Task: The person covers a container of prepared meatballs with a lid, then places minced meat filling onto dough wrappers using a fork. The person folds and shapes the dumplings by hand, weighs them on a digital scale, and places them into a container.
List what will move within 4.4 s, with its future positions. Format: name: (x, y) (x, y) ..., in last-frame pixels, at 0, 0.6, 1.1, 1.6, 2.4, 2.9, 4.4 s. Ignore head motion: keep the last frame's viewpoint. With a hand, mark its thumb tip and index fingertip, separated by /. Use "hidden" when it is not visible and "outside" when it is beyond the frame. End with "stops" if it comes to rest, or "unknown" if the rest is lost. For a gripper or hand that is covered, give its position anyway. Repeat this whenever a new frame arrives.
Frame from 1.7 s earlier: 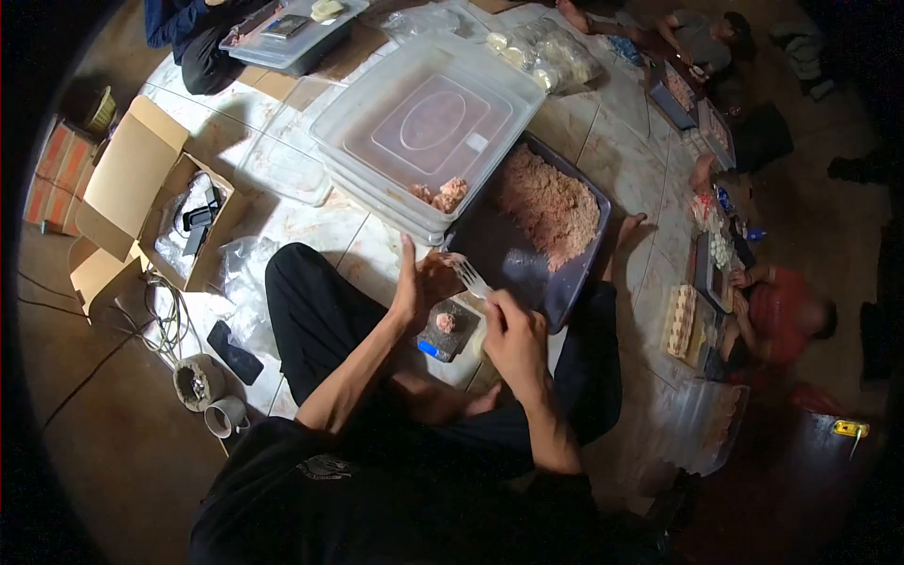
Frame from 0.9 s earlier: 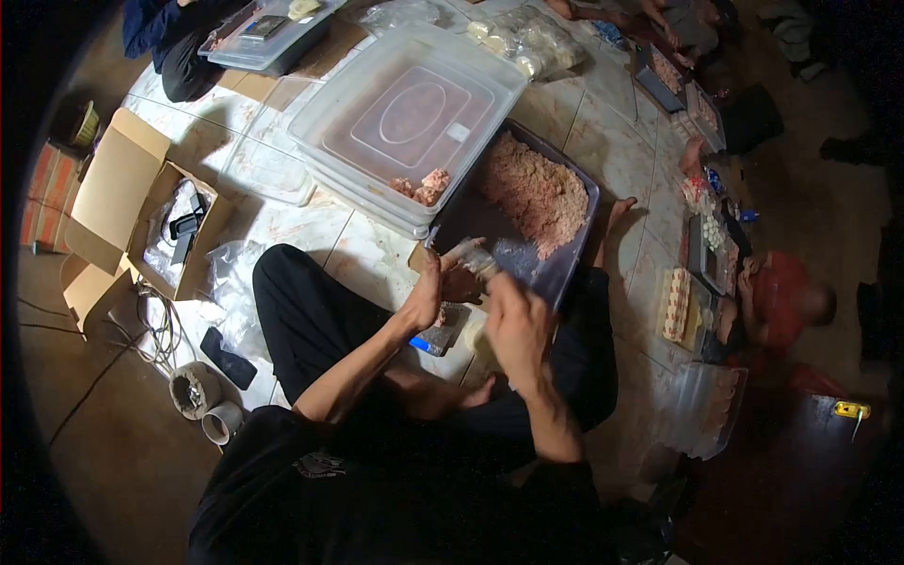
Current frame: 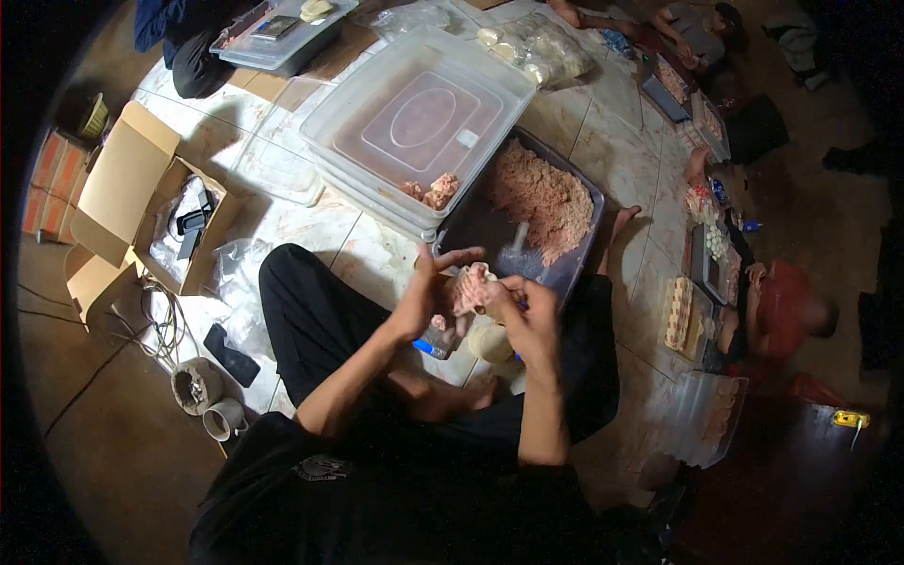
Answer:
metal fork with blue handle: (516, 249) (495, 306) (505, 306) (498, 333) (528, 315) (540, 300) (498, 290)
open-topped meat dumpling: (472, 288) (465, 297) (432, 290) (453, 305) (441, 289) (463, 284) (462, 295)
left hand: (421, 243)/(474, 261) (468, 304)/(471, 274) (486, 310)/(474, 266) (499, 316)/(479, 287) (490, 297)/(481, 278) (494, 292)/(479, 276) (470, 293)/(461, 278)
right hand: (491, 286)/(492, 294) (510, 306)/(504, 299) (519, 329)/(518, 322) (507, 340)/(505, 334) (526, 331)/(522, 327) (548, 325)/(547, 319) (529, 301)/(528, 298)

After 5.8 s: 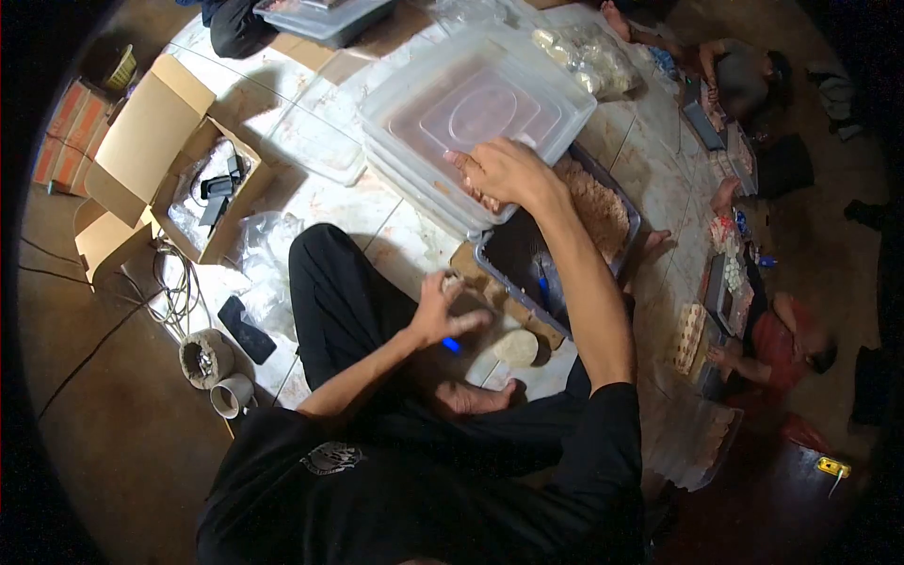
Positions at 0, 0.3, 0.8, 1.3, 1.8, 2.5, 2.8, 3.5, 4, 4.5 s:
metal fork with blue handle: (541, 275) (541, 275) (541, 275) (541, 275) (550, 277) (557, 237) (558, 217) (550, 234) (545, 245) (521, 318)
open-topped meat dumpling: (452, 288) (472, 329) (473, 282) (436, 158) (454, 175) stops
open-topped meat dumpling: hidden hidden hidden hidden hidden hidden (514, 317) (475, 311) (441, 291) (501, 280)
left hand: (476, 315)/(465, 285) (412, 241)/(417, 247) (413, 244)/(419, 252) (414, 246)/(421, 252) (492, 327)/(491, 316) (526, 355)/(533, 342) (508, 298)/(514, 300) (468, 296)/(484, 298) (436, 271)/(451, 270) (513, 273)/(512, 277)
right hand: (450, 156)/(477, 170) (480, 264)/(483, 236) (476, 298)/(475, 285) (413, 148)/(464, 166) (544, 251)/(557, 242) (548, 248)/(551, 242) (561, 233)/(560, 227) (539, 232)/(539, 231) (551, 258)/(553, 253) (542, 330)/(540, 323)

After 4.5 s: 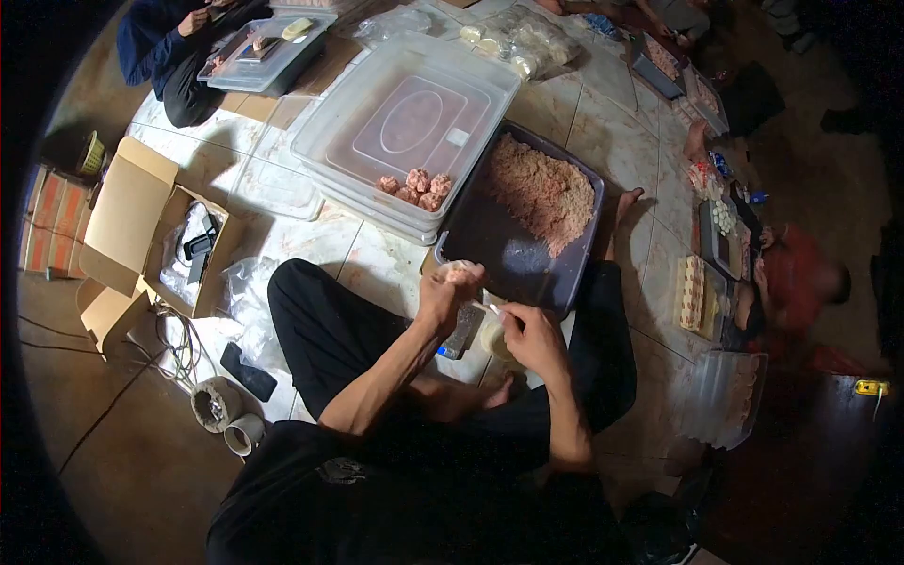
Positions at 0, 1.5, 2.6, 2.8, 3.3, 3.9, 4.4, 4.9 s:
metal fork with blue handle: (484, 307) (455, 288) (489, 251) (505, 249) (554, 304) (523, 332) (515, 330) (526, 339)
open-topped meat dumpling: (459, 274) (427, 284) (463, 302) (468, 274) (527, 267) (499, 289) (488, 300) (483, 303)
left hand: (470, 265)/(470, 268) (395, 248)/(442, 259) (461, 289)/(473, 284) (477, 287)/(470, 270) (536, 290)/(514, 266) (510, 308)/(511, 273) (519, 326)/(504, 298) (519, 327)/(501, 289)
right hand: (508, 314)/(506, 308) (466, 302)/(473, 309) (471, 281)/(475, 278) (525, 259)/(510, 254) (546, 293)/(546, 283) (529, 320)/(525, 312) (537, 345)/(538, 331) (534, 358)/(534, 344)

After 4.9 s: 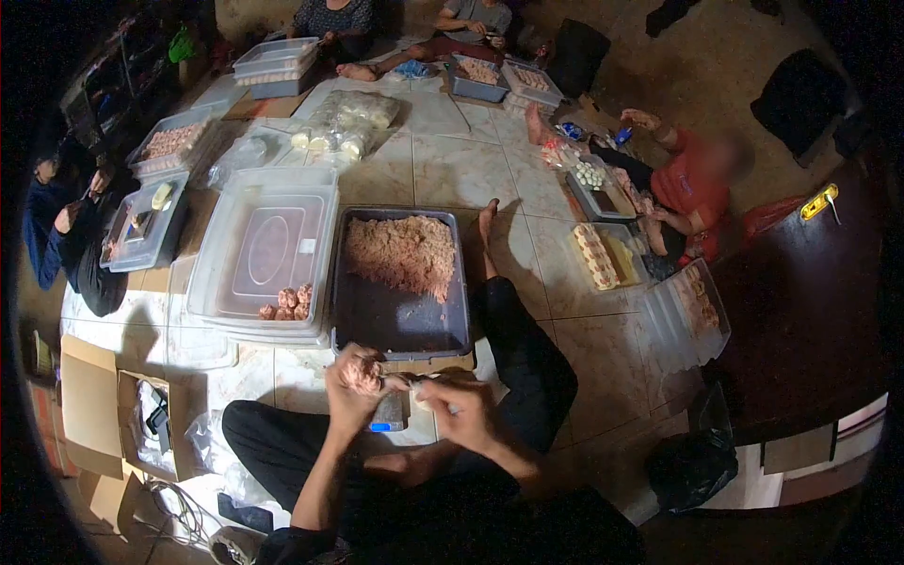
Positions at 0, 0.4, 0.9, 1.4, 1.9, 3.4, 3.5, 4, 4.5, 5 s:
metal fork with blue handle: (408, 384) (397, 377) (414, 368) (383, 356) (378, 368) (420, 392) (419, 392) (409, 390) (419, 296) (412, 303)
open-topped meat dumpling: (363, 373) (365, 363) (330, 371) (353, 363) (339, 366) (337, 395) (370, 396) hidden hidden hidden
left hand: (403, 377)/(372, 355) (408, 368)/(376, 366) (375, 365)/(348, 368) (370, 365)/(358, 366) (367, 375)/(362, 364) (358, 390)/(346, 395) (375, 399)/(371, 398) (356, 384)/(385, 392) (340, 383)/(359, 378) (340, 387)/(349, 377)
right hand: (425, 396)/(417, 385) (426, 389)/(419, 377) (414, 376)/(417, 374) (398, 357)/(405, 357) (389, 365)/(400, 366) (426, 403)/(436, 395) (431, 400)/(437, 396) (412, 402)/(411, 390) (432, 321)/(429, 316) (429, 286)/(430, 284)

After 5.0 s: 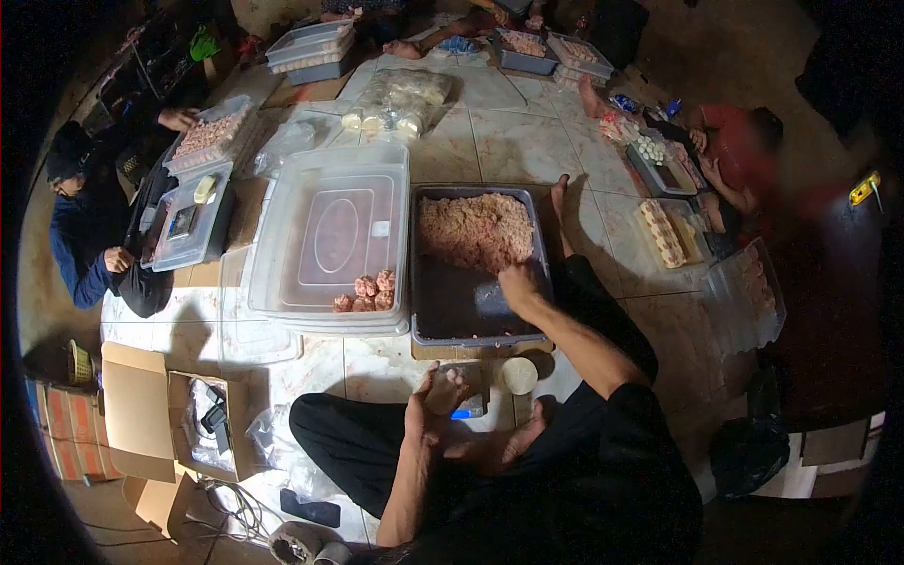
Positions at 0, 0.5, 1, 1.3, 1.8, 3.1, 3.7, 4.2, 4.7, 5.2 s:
metal fork with blue handle: (496, 285) (486, 289) (483, 364) (467, 373) (458, 374) (496, 385) (496, 382) (512, 361) (478, 381) (531, 299)
open-topped meat dumpling: (444, 394) (427, 386) (443, 350) (433, 366) (420, 378) (449, 367) (459, 388) (448, 359) (449, 361) (437, 357)
left hand: (423, 378)/(433, 366) (410, 370)/(421, 360) (454, 336)/(455, 336) (394, 339)/(446, 341) (377, 352)/(431, 350) (482, 368)/(460, 363) (494, 384)/(471, 368) (488, 374)/(455, 372) (469, 374)/(452, 368) (462, 361)/(447, 357)
right hand: (509, 266)/(509, 264) (499, 292)/(496, 292) (501, 368)/(496, 360) (487, 378)/(486, 370) (473, 384)/(472, 377) (506, 385)/(503, 386) (509, 397)/(500, 388) (529, 375)/(524, 368) (505, 388)/(514, 388) (531, 309)/(529, 312)

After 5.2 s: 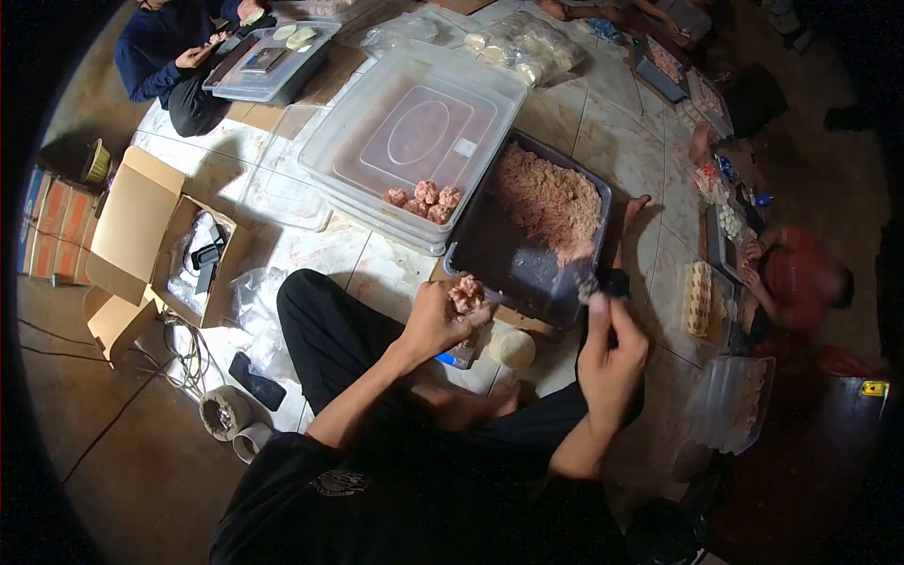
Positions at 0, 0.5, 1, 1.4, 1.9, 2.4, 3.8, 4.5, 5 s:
metal fork with blue handle: (588, 287) (498, 312) (528, 317) (512, 300) (481, 336) (531, 287) (517, 280) stops
open-topped meat dumpling: (460, 341) (460, 341) (460, 341) (460, 341) (460, 341) (460, 341) (427, 187) (450, 180) hidden
open-topped meat dumpling: (466, 294) (468, 295) (466, 298) (453, 298) (477, 309) (417, 270) (385, 298) (418, 150) (431, 174)
left hand: (488, 310)/(475, 299) (475, 311)/(465, 307) (476, 313)/(461, 301) (472, 318)/(459, 311) (480, 319)/(471, 302) (432, 274)/(417, 278) (416, 308)/(398, 300) (336, 280)/(363, 267) (336, 296)/(354, 302)
right hand: (592, 296)/(584, 298) (516, 322)/(525, 331) (542, 326)/(544, 337) (529, 313)/(531, 320) (512, 344)/(513, 350) (544, 298)/(546, 304) (425, 168)/(442, 164) (398, 141)/(430, 158) (444, 164)/(457, 156)

